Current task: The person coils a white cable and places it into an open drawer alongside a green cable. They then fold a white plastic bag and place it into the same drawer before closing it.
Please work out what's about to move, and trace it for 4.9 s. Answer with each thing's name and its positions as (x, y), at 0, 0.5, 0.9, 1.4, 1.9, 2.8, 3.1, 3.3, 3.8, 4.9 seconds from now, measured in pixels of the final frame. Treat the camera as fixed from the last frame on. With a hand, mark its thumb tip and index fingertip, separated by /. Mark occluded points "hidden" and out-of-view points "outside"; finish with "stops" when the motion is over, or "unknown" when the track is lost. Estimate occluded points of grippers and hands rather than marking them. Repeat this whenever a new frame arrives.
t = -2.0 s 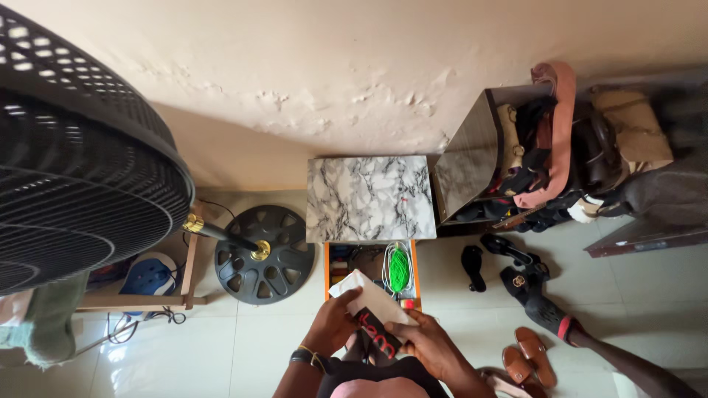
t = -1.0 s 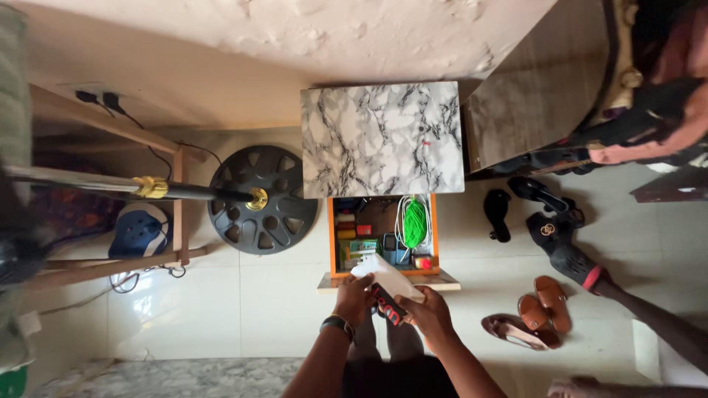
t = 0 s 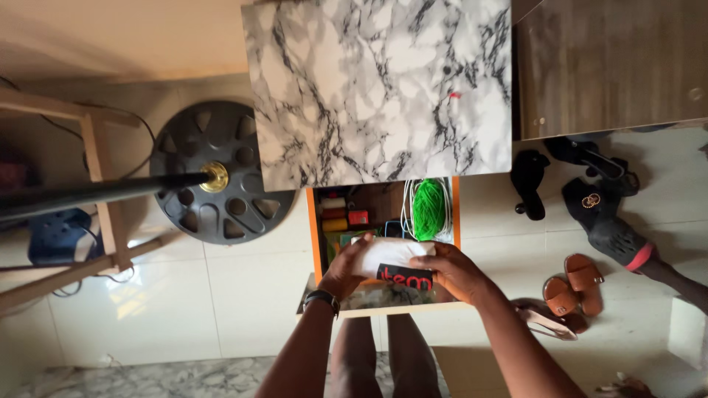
folded white plastic bag with black and red print: (398, 263) (396, 227) (384, 199) (380, 199) (382, 196) (386, 206) (385, 207) (381, 205) (380, 201) (372, 201)
left hand: (367, 239)/(377, 237) (358, 227)/(362, 232) (367, 246)/(371, 220) (365, 238)/(368, 213) (379, 216)/(382, 192) (369, 216)/(372, 197) (371, 207)/(370, 196) (372, 207)/(376, 186) (375, 220)/(369, 191) (344, 199)/(347, 192)
right hand: (414, 260)/(407, 248) (403, 235)/(420, 222) (389, 204)/(406, 186) (391, 201)/(403, 190) (394, 198)/(406, 188) (397, 223)/(395, 194) (397, 218)/(397, 191) (389, 218)/(387, 190) (384, 212)/(390, 193) (382, 217)/(374, 195)

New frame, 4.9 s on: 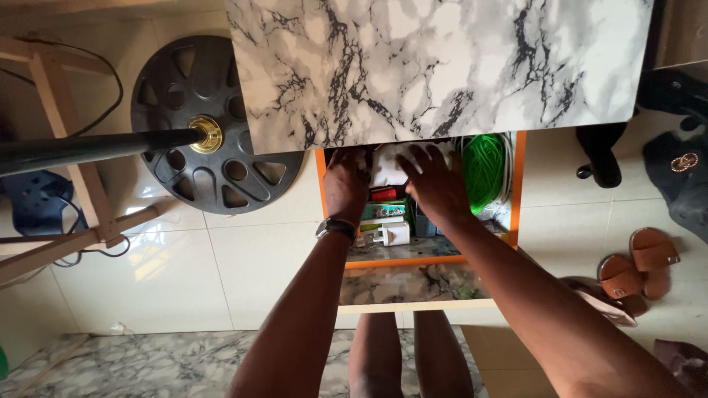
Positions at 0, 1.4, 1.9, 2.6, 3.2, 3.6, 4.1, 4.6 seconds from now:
folded white plastic bag with black and red print: (396, 165) (428, 172) stops
left hand: (358, 161)/(362, 152) (406, 233)/(417, 203) (356, 314)/(352, 277) (449, 300)/(429, 244) (483, 290)/(485, 273) (431, 282)/(431, 261) (318, 287)/(268, 281) (326, 290)/(301, 283)
right hand: (410, 187)/(401, 157) (556, 160)/(564, 138) outside (452, 213)/(448, 211) (483, 262)/(471, 274) (611, 233)/(587, 246) (592, 261)/(581, 266) (526, 287)/(547, 276)

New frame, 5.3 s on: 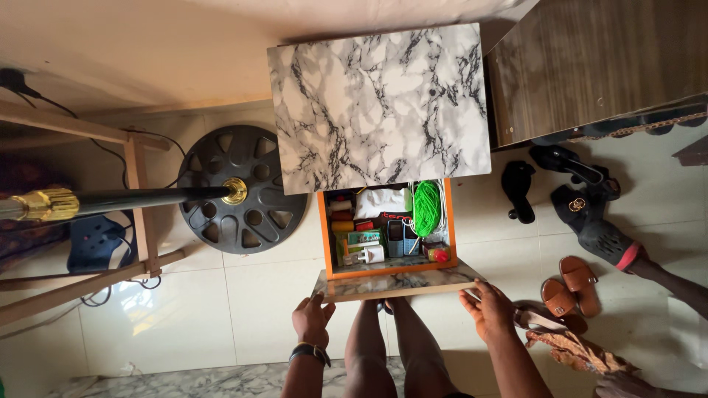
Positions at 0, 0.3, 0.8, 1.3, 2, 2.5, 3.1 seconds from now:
orange-edged drawer with marble-patterned front: (387, 232) (387, 228) (387, 210) (387, 196) (383, 190) stops
left hand: (321, 292)/(325, 297) (318, 287)/(324, 291) (316, 270)/(320, 271) (314, 236)/(305, 234) (313, 201)/(310, 188) (305, 193)/(302, 185) (302, 210)/(304, 201)
right hand: (478, 282)/(475, 282) (480, 277)/(476, 278) (479, 257)/(474, 258) (475, 219)/(470, 220) (460, 176)/(463, 180) (472, 166)/(469, 169) (473, 204)/(467, 202)

